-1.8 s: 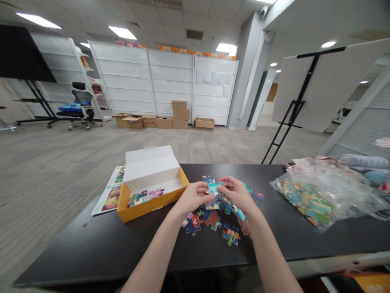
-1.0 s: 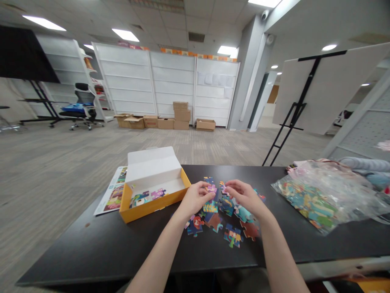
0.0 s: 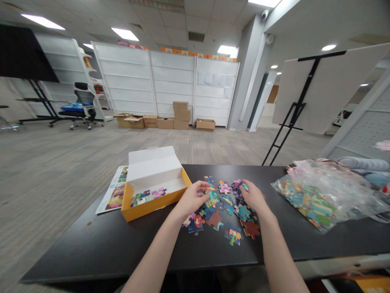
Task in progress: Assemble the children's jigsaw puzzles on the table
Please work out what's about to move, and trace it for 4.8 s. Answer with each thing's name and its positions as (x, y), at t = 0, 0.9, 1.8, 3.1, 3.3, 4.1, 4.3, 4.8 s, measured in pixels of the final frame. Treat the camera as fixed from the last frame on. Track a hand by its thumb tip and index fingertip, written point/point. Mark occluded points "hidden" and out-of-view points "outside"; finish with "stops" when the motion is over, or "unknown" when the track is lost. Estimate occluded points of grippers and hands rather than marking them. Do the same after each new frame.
yellow and green puzzle piece: (212, 199) (231, 231) (226, 228) stops
left hand: (211, 198)/(210, 188) (225, 221)/(229, 218) (161, 193)/(154, 187) (153, 211)/(149, 202) (160, 209)/(157, 200) (142, 206)/(151, 200) (150, 198)/(155, 190) (187, 189)/(185, 180)
right hand: (241, 186)/(238, 183) (234, 185)/(232, 184) (232, 185)/(230, 186) (228, 189)/(226, 192) (227, 190)/(225, 193) (226, 190)/(225, 193) (226, 190)/(225, 193) (223, 184)/(221, 186)

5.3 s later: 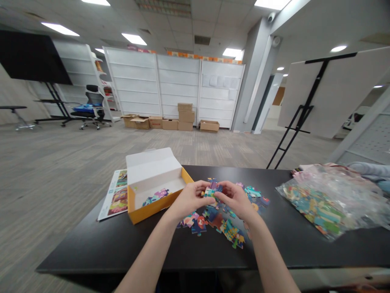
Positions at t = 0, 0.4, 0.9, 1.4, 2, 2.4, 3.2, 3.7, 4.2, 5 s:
teal and purple puzzle piece with green plant: (213, 190) (217, 188) (203, 232) stops
white and teal puzzle piece: (208, 194) (196, 184) (196, 182) (207, 197) (246, 211) (251, 230) stops
dark purple puzzle piece with white patch: hidden hidden hidden hidden (204, 193) (204, 192) (227, 204) (261, 202) (261, 206) (261, 212)
teal, red and purple puzzle piece: hidden hidden hidden hidden hidden hidden hidden (223, 196) (224, 196) (272, 203)
left hand: (218, 202)/(216, 188) (202, 188)/(197, 177) (202, 187)/(197, 180) (211, 201)/(206, 199) (206, 196)/(203, 190) (207, 195)/(204, 191) (231, 207)/(226, 201) (230, 201)/(227, 195) (231, 196)/(226, 195) (219, 217)/(223, 216)
right hand: (214, 193)/(214, 189) (223, 184)/(223, 186) (204, 224)/(202, 221) (212, 192)/(212, 188) (246, 204)/(249, 209) (246, 217)/(246, 218) (227, 198)/(231, 206) (262, 194)/(263, 201) (229, 200)/(226, 195) (275, 201)/(274, 201)

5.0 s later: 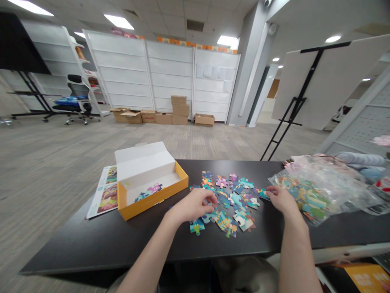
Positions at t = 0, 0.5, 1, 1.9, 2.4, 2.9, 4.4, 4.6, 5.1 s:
light blue puzzle piece with leaf pattern: (208, 215) (214, 241) stops
orange puzzle piece: hidden hidden hidden hidden hidden hidden (198, 189) (205, 184) hidden
light blue puzzle piece with dark spots: hidden hidden hidden hidden hidden (158, 187) (185, 190) (183, 190) (171, 200)
left hand: (213, 209)/(216, 208) (221, 239)/(224, 231) (210, 203)/(210, 204) (142, 199)/(153, 190) (156, 194)/(162, 184) (158, 196)/(163, 186) (191, 195)/(190, 187) (188, 198)/(187, 189) (167, 209)/(171, 202)
right hand: (267, 192)/(266, 191) (261, 185)/(265, 185) (252, 180)/(252, 180) (242, 180)/(242, 181) (241, 183)/(241, 184) (238, 184)/(238, 185) (200, 189)/(199, 189) (211, 184)/(211, 185) (233, 184)/(233, 186)

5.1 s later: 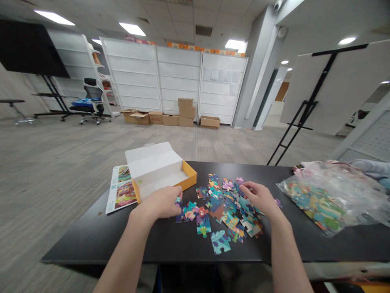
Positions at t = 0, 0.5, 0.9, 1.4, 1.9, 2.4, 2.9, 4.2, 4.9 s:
yellow puzzle box with white lid: (161, 177) (161, 177) (161, 177) (161, 177) (161, 177) (161, 177) (161, 177) (208, 171) (183, 161)
purple puzzle piece with pink figure: hidden (165, 223) (173, 229) (185, 238) stops
light blue puzzle piece with dark spots: (178, 201) (173, 207) (178, 214) (188, 218) (178, 209) (174, 213) (171, 216) stops
dark blue puzzle piece: hidden (248, 188) (245, 188) (214, 197) (202, 195) stops
teal, yellow and red puzzle piece: hidden hidden hidden hidden hidden hidden hidden (188, 202) (213, 190)
left hand: (175, 209)/(178, 203) (168, 219)/(172, 210) (173, 226)/(179, 214) (184, 233)/(189, 220) (178, 214)/(180, 205) (176, 216)/(178, 204) (139, 173)/(135, 178) (184, 158)/(182, 170) unknown
right hand: (240, 188)/(240, 189) (255, 185)/(254, 184) (248, 184)/(247, 183) (220, 193)/(218, 193) (205, 198)/(200, 192) (205, 201)/(202, 196) (205, 199)/(202, 196) (195, 197)/(191, 193) (220, 189)/(222, 188)

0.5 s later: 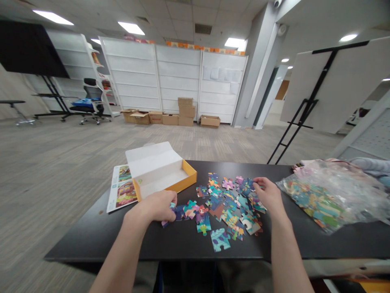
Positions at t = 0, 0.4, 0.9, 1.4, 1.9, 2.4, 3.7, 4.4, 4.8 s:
yellow puzzle box with white lid: (161, 176) (161, 176) (161, 176) (161, 176) (161, 176) (161, 176) (208, 170) (183, 160) (169, 155)
purple puzzle piece with pink figure: (166, 221) (174, 227) (186, 236) stops
light blue puzzle piece with dark spots: (173, 206) (178, 213) (188, 216) (179, 207) (174, 212) (171, 214) stops
dark blue puzzle piece: (247, 186) (244, 187) (214, 196) (202, 194) stops
teal, yellow and red puzzle piece: hidden hidden hidden hidden hidden hidden (188, 201) (212, 188) (204, 205)
left hand: (169, 218)/(173, 208) (174, 224)/(180, 213) (184, 231)/(190, 218) (178, 212)/(181, 203) (176, 215)/(178, 203) (139, 172)/(136, 177) (184, 157)/(181, 169) unknown
right hand: (255, 183)/(254, 182) (248, 183)/(247, 182) (219, 192)/(218, 191) (205, 197)/(200, 191) (205, 199)/(202, 194) (205, 198)/(202, 195) (195, 195)/(191, 192) (219, 187)/(222, 187) (212, 193)/(212, 193)

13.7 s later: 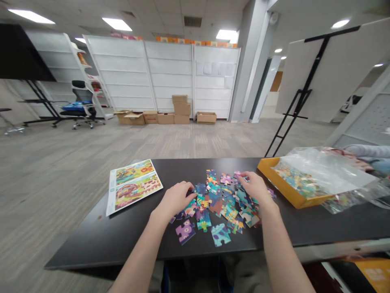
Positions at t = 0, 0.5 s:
right hand: (240, 177)/(240, 178) (221, 180)/(219, 181)

